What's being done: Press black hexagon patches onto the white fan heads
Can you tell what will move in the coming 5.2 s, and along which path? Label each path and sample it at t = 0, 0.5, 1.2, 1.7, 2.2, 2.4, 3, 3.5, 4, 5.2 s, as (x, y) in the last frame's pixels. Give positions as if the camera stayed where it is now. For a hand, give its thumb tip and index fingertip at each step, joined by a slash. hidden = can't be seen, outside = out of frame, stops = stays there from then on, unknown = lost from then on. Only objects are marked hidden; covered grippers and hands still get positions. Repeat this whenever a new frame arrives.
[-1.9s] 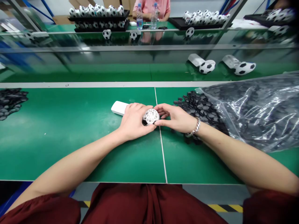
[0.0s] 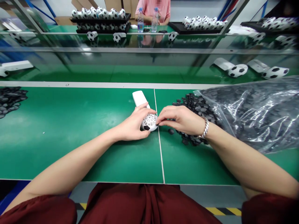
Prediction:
white soccer-ball handheld fan: (146, 113) (145, 113) (147, 113) (149, 114) (154, 113) (154, 113) (156, 114) stops
black hexagon patch: (157, 124) (153, 128) (153, 128) (152, 129) (147, 126) (146, 126) (144, 125) stops
black hexagon patch: hidden hidden hidden hidden hidden (172, 108) (155, 122) stops
left hand: (147, 131)/(157, 115) (153, 132)/(155, 119) (152, 130)/(155, 117) (154, 134)/(155, 118) (150, 130)/(156, 114) (153, 129)/(155, 114) (149, 128)/(156, 115) (152, 128)/(157, 116) (154, 127)/(157, 115) (153, 126)/(156, 116)
right hand: (160, 124)/(157, 126) (155, 128)/(156, 128) (153, 128)/(156, 119) (177, 106)/(176, 107) (172, 111)/(173, 113) (175, 108)/(174, 109) (158, 122)/(156, 124) (158, 123)/(155, 124) (156, 123)/(156, 124) (154, 124)/(158, 111)

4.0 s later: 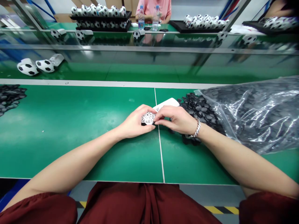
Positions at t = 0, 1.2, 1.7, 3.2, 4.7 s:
left hand: (154, 127)/(157, 115) (153, 125)/(157, 115) (153, 125)/(157, 115) (152, 131)/(156, 115) (148, 130)/(156, 114)
right hand: (156, 123)/(156, 123) (154, 124)/(158, 111) (154, 124)/(154, 109) (154, 126)/(157, 112) (154, 126)/(158, 112)

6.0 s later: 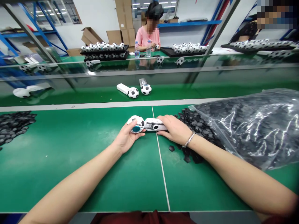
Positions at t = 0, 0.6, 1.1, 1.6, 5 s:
white soccer-ball handheld fan: (147, 124) (146, 122) (146, 122) (147, 117) (180, 87)
left hand: (138, 120)/(140, 119) (144, 126)/(139, 121) (142, 123)/(140, 120) (153, 137)/(153, 125) unknown
right hand: (158, 132)/(156, 121) (158, 132)/(156, 120) (159, 131)/(158, 119) (154, 134)/(151, 122) (178, 135)/(172, 135)

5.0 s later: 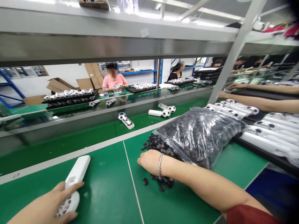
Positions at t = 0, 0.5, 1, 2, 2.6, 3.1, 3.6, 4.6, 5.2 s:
white soccer-ball handheld fan: hidden (92, 190) (111, 191) (111, 192) (112, 192) (106, 183) (111, 181) stops
black hexagon patch: hidden hidden (131, 169) (122, 192) (122, 193) (110, 192) (113, 191) stops
right hand: (149, 165)/(145, 167) (143, 163)/(139, 165) (131, 169)/(132, 169) (124, 193)/(128, 188) (123, 195)/(118, 175) (141, 154)/(142, 155) (145, 158)/(144, 160) (125, 189)/(126, 185) (123, 190)/(119, 173)

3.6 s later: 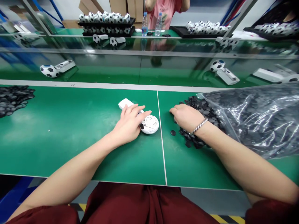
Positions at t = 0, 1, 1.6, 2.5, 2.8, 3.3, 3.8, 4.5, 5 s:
white soccer-ball handheld fan: (141, 118) (140, 117) (141, 117) (142, 117) (143, 117) (147, 118) stops
black hexagon patch: hidden (153, 129) (152, 128) (152, 129) (153, 130) (147, 134) (145, 134) (142, 132) (142, 132)
black hexagon patch: hidden hidden hidden hidden hidden hidden (164, 120) (154, 133) (152, 132)
left hand: (137, 123)/(150, 112) (155, 132)/(151, 112) (156, 132)/(151, 113) (155, 132)/(152, 114) (155, 136)/(153, 114) (152, 140)/(157, 119) (149, 139)/(157, 120) (150, 139)/(156, 120) (153, 137)/(156, 121)
right hand: (176, 115)/(173, 116) (155, 129)/(157, 126) (153, 129)/(150, 115) (153, 128)/(151, 115) (172, 120)/(173, 115) (178, 119)/(176, 120) (165, 122)/(161, 121) (157, 133)/(155, 133) (154, 132)/(157, 131)

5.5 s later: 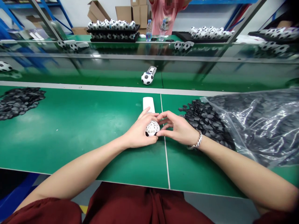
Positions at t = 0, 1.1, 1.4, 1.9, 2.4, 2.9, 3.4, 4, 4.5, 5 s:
white soccer-ball handheld fan: (151, 119) (155, 118) (158, 124) (159, 126) stops
black hexagon patch: (156, 134) (150, 132) (147, 136) (143, 133) (144, 133) stops
black hexagon patch: hidden (180, 111) (175, 116) (161, 130) (155, 134) stops
left hand: (156, 137)/(160, 124) (150, 136)/(159, 119) (149, 140)/(161, 124) (152, 138)/(157, 121) (156, 138)/(159, 123) stops
right hand: (157, 134)/(159, 122) (183, 114)/(181, 116) (178, 116)/(172, 116) (164, 129)/(161, 131) (158, 134)/(159, 135) (157, 134)/(159, 134) (155, 134)/(159, 132) (157, 133)/(159, 122) stops

